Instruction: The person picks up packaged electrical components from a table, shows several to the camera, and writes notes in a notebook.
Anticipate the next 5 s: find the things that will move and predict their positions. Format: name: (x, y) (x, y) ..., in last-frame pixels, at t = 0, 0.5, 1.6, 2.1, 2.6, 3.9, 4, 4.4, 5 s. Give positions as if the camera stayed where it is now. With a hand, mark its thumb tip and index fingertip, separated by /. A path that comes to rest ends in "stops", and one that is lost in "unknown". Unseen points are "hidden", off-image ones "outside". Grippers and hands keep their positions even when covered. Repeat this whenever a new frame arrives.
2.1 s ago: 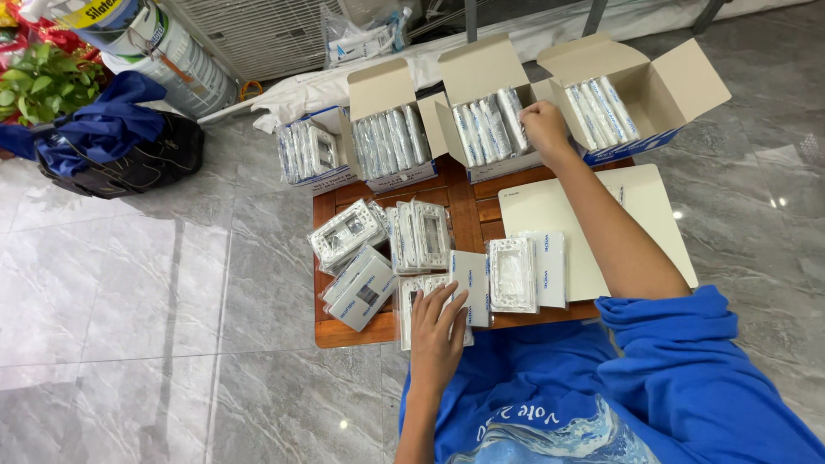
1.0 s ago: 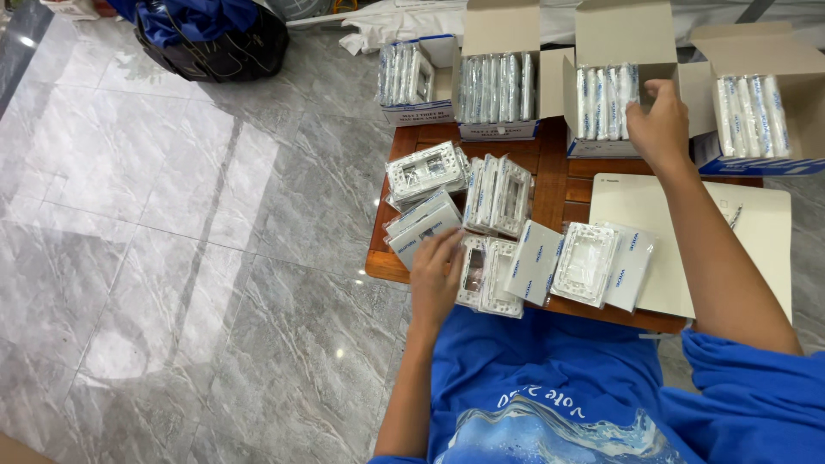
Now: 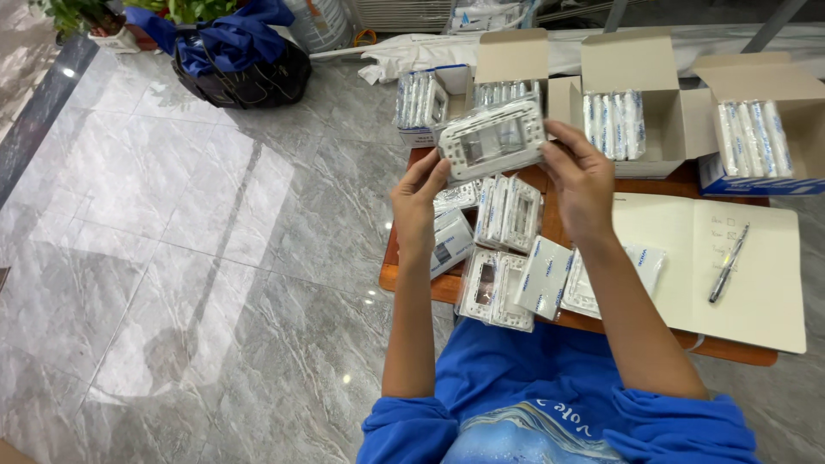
wrapped black two-hole switch plate with white back: (492, 139) (622, 211) (638, 216) (616, 224) (611, 225) (644, 228) (646, 230) (634, 250) (628, 255)
left hand: (450, 159)/(441, 144) (569, 211)/(568, 199) (569, 220)/(570, 202) (567, 225)/(564, 210) (563, 226)/(560, 211) (587, 246)/(581, 238) (600, 261)/(569, 238) (624, 295)/(618, 277) (601, 278)/(610, 276)
right hand: (545, 150)/(543, 125) (678, 230)/(677, 214) (720, 239)/(716, 215) (672, 241)/(675, 221) (665, 241)/(669, 223) (728, 239)/(709, 211) (733, 237)/(707, 207) (688, 227)/(662, 224) (672, 230)/(653, 229)

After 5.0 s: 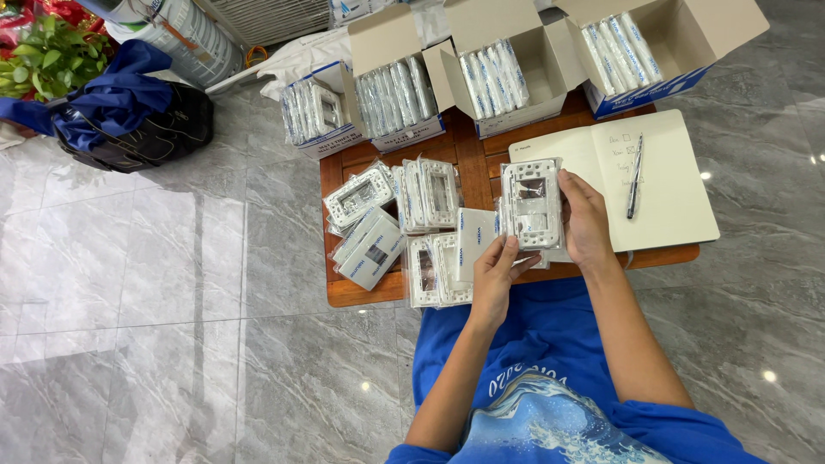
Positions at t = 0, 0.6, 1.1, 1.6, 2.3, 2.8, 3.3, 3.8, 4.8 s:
wrapped black two-hole switch plate with white back: (532, 205) (534, 194) (508, 171) (507, 188) (502, 187) (430, 163) (297, 81) (332, 90) (326, 98)
left hand: (515, 234)/(526, 228) (514, 225)/(513, 211) (477, 163)/(452, 130) (467, 175)/(465, 150) (479, 195)/(466, 169) (454, 199)/(432, 173) (295, 89)/(275, 82) (329, 103)/(319, 90) (519, 238)/(515, 213)
right hand: (560, 169)/(545, 173) (581, 162)/(545, 161) (559, 190)/(551, 155) (538, 202)/(525, 185) (533, 201)/(524, 186) (448, 199)/(431, 182) (397, 283)/(381, 273) (411, 272)/(395, 267) (633, 170)/(626, 154)

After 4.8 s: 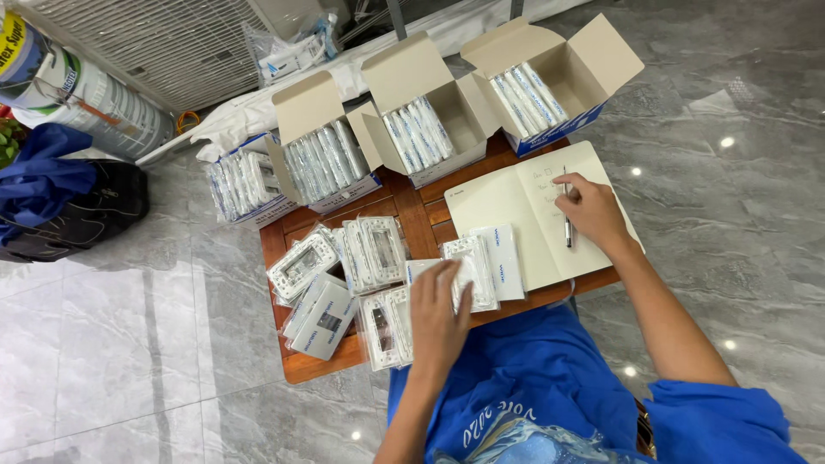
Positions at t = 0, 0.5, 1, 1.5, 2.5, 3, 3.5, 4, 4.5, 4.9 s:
black and clear pen: (566, 208) (597, 138) (594, 154) (586, 154) (594, 153) (552, 202) (540, 206) (526, 224) stops
wrapped white switch plate with large opening: (382, 249) (382, 249) (382, 249) (382, 249) (382, 249) (382, 249) (382, 237) (402, 215) (431, 238) (430, 239)
left hand: (470, 284)/(461, 262) (507, 299)/(508, 278) (504, 295)/(509, 277) (502, 293)/(507, 275) (502, 293)/(507, 272) (436, 279)/(431, 263) (369, 244)/(369, 248) (376, 247)/(379, 244) (413, 257)/(407, 247) (414, 256)/(406, 247)
right hand: (563, 198)/(554, 184) (557, 144)/(572, 149) (555, 151)/(572, 162) (556, 155)/(571, 163) (565, 134)/(576, 132) (576, 194)/(549, 180) (548, 216)/(542, 198) (440, 218)/(426, 207) (456, 236)/(448, 228) (453, 235)/(449, 234)

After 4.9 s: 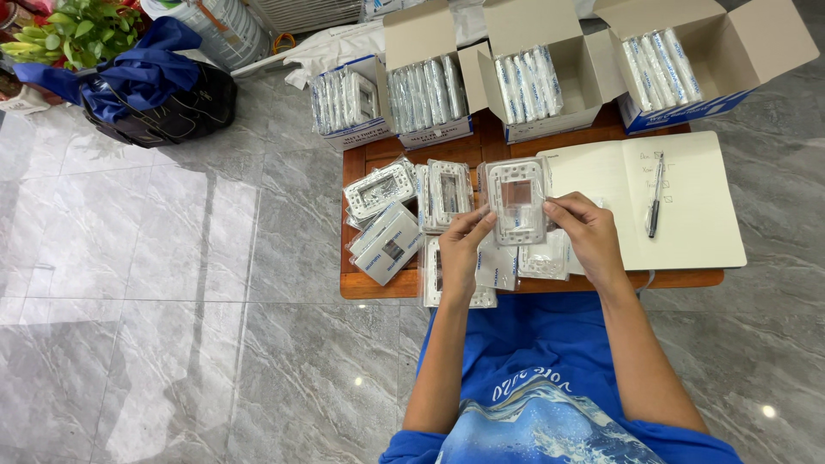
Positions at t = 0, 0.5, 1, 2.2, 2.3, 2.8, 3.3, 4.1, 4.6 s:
wrapped white switch plate with large opening: (517, 201) (543, 141) (531, 193) (530, 200) (530, 199) (535, 190) (555, 200) (537, 205) (553, 216)
left hand: (497, 213)/(489, 204) (489, 159)/(499, 128) (503, 204)/(489, 177) (507, 209)/(498, 195) (506, 209)/(501, 196) (547, 215)/(514, 166) (526, 218)/(521, 200) (507, 217)/(506, 207) (550, 221)/(517, 177)
right hand: (545, 202)/(540, 201) (599, 152)/(581, 118) (565, 187)/(568, 161) (556, 195)/(556, 182) (559, 194)/(560, 179) (545, 212)/(523, 192) (584, 187)/(562, 180) (567, 197)/(575, 188) (603, 198)/(550, 190)

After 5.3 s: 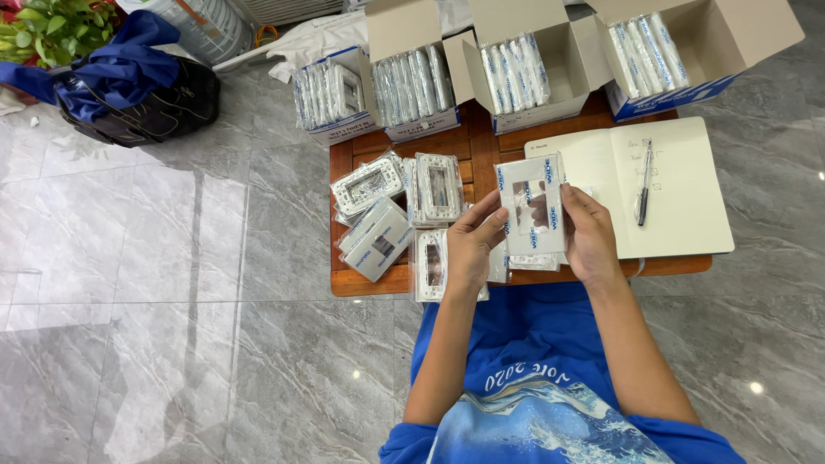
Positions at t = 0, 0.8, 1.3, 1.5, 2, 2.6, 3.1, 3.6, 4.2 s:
black and clear pen: (644, 182) (644, 182) (644, 182) (644, 182) (644, 182) (653, 184) (777, 117) (716, 183) (710, 190)
wrapped white switch plate with large opening: (532, 205) (546, 172) (553, 28) (554, 29) (540, 60) (547, 65) stops
left hand: (507, 210)/(496, 191) (503, 197)/(500, 184) (532, 233)/(537, 221) (537, 234)/(541, 220) (539, 233)/(547, 222) (577, 254)/(586, 243) (599, 258)/(604, 249) stops
right hand: (568, 184)/(546, 181) (580, 158)/(561, 156) (544, 39)/(545, 58) (548, 43)/(547, 51) (542, 61)/(544, 57) (631, 171)/(646, 135) (717, 143)/(712, 127) (673, 165)/(681, 174) (668, 174)/(678, 186)

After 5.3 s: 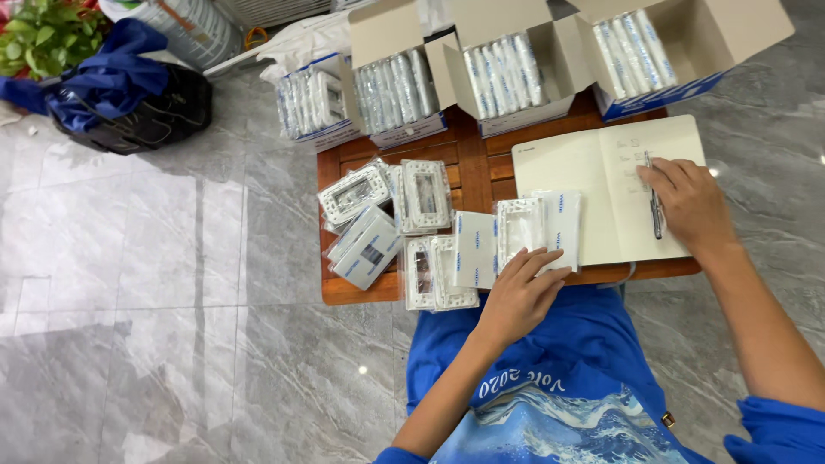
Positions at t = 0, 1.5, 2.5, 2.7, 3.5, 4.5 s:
wrapped grey switch plate with small opening: (367, 251) (354, 215) (506, 222) (506, 221) (504, 186) (492, 203)
left hand: (560, 281)/(568, 269) (301, 226)/(301, 217) (482, 244)/(477, 232) (483, 244)/(478, 232) (458, 194)/(458, 167) (468, 213)/(462, 202)
right hand: (666, 180)/(641, 167) (533, 188)/(528, 165) (529, 187)/(514, 188) (530, 185)/(515, 187) (567, 202)/(539, 165) (519, 214)/(520, 196)

